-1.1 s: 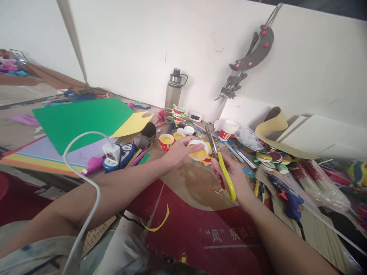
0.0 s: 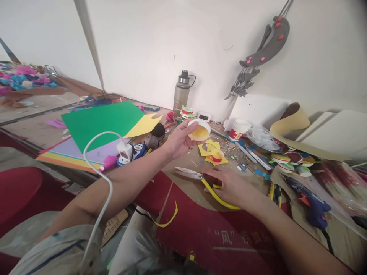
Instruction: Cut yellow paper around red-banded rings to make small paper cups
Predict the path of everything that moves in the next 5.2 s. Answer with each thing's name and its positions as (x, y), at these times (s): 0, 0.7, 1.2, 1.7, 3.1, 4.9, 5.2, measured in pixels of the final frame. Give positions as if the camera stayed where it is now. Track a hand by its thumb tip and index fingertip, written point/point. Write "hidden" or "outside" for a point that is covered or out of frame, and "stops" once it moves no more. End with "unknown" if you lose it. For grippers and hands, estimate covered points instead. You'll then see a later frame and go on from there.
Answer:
scissors with yellow and red handles: (205, 180) (199, 181) (199, 181) (199, 181) (199, 181) (226, 150) (227, 158)
small white-rimmed cup with yellow base: (199, 131) (209, 151) (211, 154) (210, 155) (192, 134) (194, 131) (199, 140)
yellow paper scrap with round hole: (208, 147) hidden hidden hidden (203, 150) (245, 155) (245, 155)
left hand: (199, 123)/(199, 124) (213, 140)/(212, 146) (216, 147)/(217, 147) (216, 146)/(217, 149) (190, 122)/(194, 125) (193, 118)/(195, 122) (200, 129)/(202, 132)
right hand: (205, 187)/(199, 176) (212, 161)/(217, 151) (217, 157)/(219, 156) (221, 156)/(220, 157) (203, 157)/(203, 151) (217, 163)/(217, 141) (216, 158)/(219, 149)

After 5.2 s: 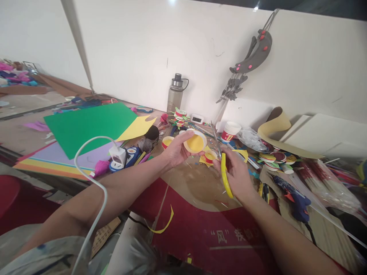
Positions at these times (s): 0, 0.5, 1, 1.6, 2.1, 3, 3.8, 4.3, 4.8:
small white-rimmed cup with yellow base: (195, 142) (195, 144) (195, 145) (196, 146) (195, 147) (195, 148) stops
left hand: (195, 131)/(197, 134) (197, 135)/(198, 137) (197, 135)/(198, 137) (197, 135)/(198, 138) (197, 136)/(198, 137) (200, 139)/(200, 141) (205, 147)/(203, 146) (207, 152)/(204, 147) (207, 153)/(201, 149)

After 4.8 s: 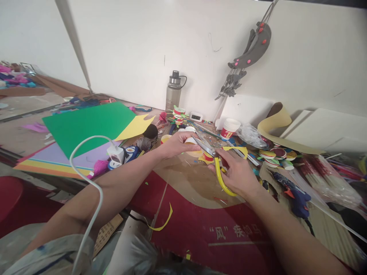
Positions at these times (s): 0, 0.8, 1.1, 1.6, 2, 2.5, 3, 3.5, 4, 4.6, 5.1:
scissors with yellow and red handles: (217, 159) (217, 159) (217, 159) (222, 157) (222, 156) (229, 154) (230, 154) (221, 158) (220, 157) (210, 177) (207, 180)
small white-rimmed cup with yellow base: (194, 147) (193, 147) (193, 146) (195, 144) (194, 140) (208, 153) (198, 146) (190, 138) (185, 127) (187, 130) (185, 136)
left hand: (205, 151)/(200, 147) (205, 151)/(198, 147) (203, 150)/(198, 146) (201, 139)/(201, 138) (196, 129)/(196, 132) (206, 144)/(204, 143) (203, 138)/(198, 139) (189, 132)/(193, 132) (182, 120)/(182, 117) (188, 138)/(184, 123) (186, 142)/(184, 127)
right hand: (209, 163)/(211, 153) (210, 164)/(212, 152) (211, 162)/(213, 154) (211, 159)/(214, 155) (209, 158)/(213, 155) (209, 157)/(221, 148) (214, 155)/(219, 147) (209, 156)/(211, 157) (210, 156)/(213, 161) (209, 188)/(207, 176) (215, 159)/(212, 153)

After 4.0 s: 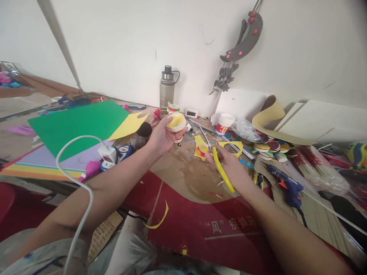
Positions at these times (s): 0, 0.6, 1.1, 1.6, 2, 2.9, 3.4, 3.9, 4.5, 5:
scissors with yellow and red handles: (214, 153) (205, 173) (202, 176) (202, 176) (202, 176) (202, 176) (202, 176) (209, 164) (217, 150) (211, 154)
small white-rimmed cup with yellow base: (177, 124) (180, 127) (180, 133) stops
red-banded ring on yellow paper: (202, 150) (202, 150) (202, 150) (210, 144) (206, 134) (188, 126) (190, 126) (176, 116) (183, 127) (189, 131)
yellow paper scrap with round hole: (232, 148) (232, 148) (232, 148) (232, 148) (228, 146) (224, 143) (163, 212) stops
left hand: (174, 116)/(175, 114) (183, 135)/(178, 120) (181, 139)/(178, 124) (201, 146)/(195, 139) (203, 139)/(198, 137) (188, 125)/(181, 124) (187, 124)/(184, 122) (171, 109)/(173, 110) (185, 128)/(182, 123) (191, 130)/(186, 126)
right hand: (204, 152)/(208, 156) (204, 184)/(203, 172) (210, 155)/(207, 149) (213, 152)/(208, 154) (217, 148)/(210, 141) (214, 154)/(213, 146) (201, 179)/(196, 169) unknown

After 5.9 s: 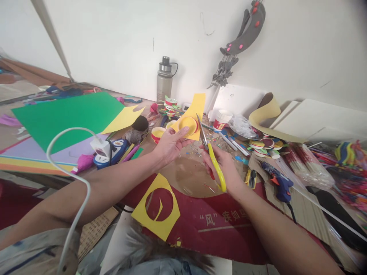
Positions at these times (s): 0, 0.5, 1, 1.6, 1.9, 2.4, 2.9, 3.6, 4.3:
red-banded ring on yellow paper: (188, 126) (188, 126) (192, 129) (192, 129) (192, 129) (192, 132) (192, 132) (191, 131) (187, 131)
left hand: (191, 126)/(186, 125) (190, 126)/(187, 124) (196, 132)/(193, 130) (195, 129)/(193, 127) (193, 128)/(193, 127) (193, 129)/(192, 127) (194, 130)/(193, 128) (192, 126)/(190, 125) (189, 124)/(183, 119)

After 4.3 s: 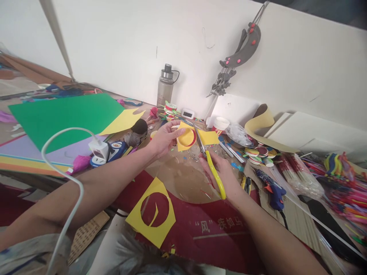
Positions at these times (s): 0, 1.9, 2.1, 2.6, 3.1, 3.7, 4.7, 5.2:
left hand: (189, 130)/(182, 125) (183, 122)/(183, 126) (186, 128)/(184, 129) (192, 134)/(192, 133) (189, 130)/(191, 129) (188, 130)/(182, 124) (192, 137)/(189, 130) (186, 128)/(182, 124)

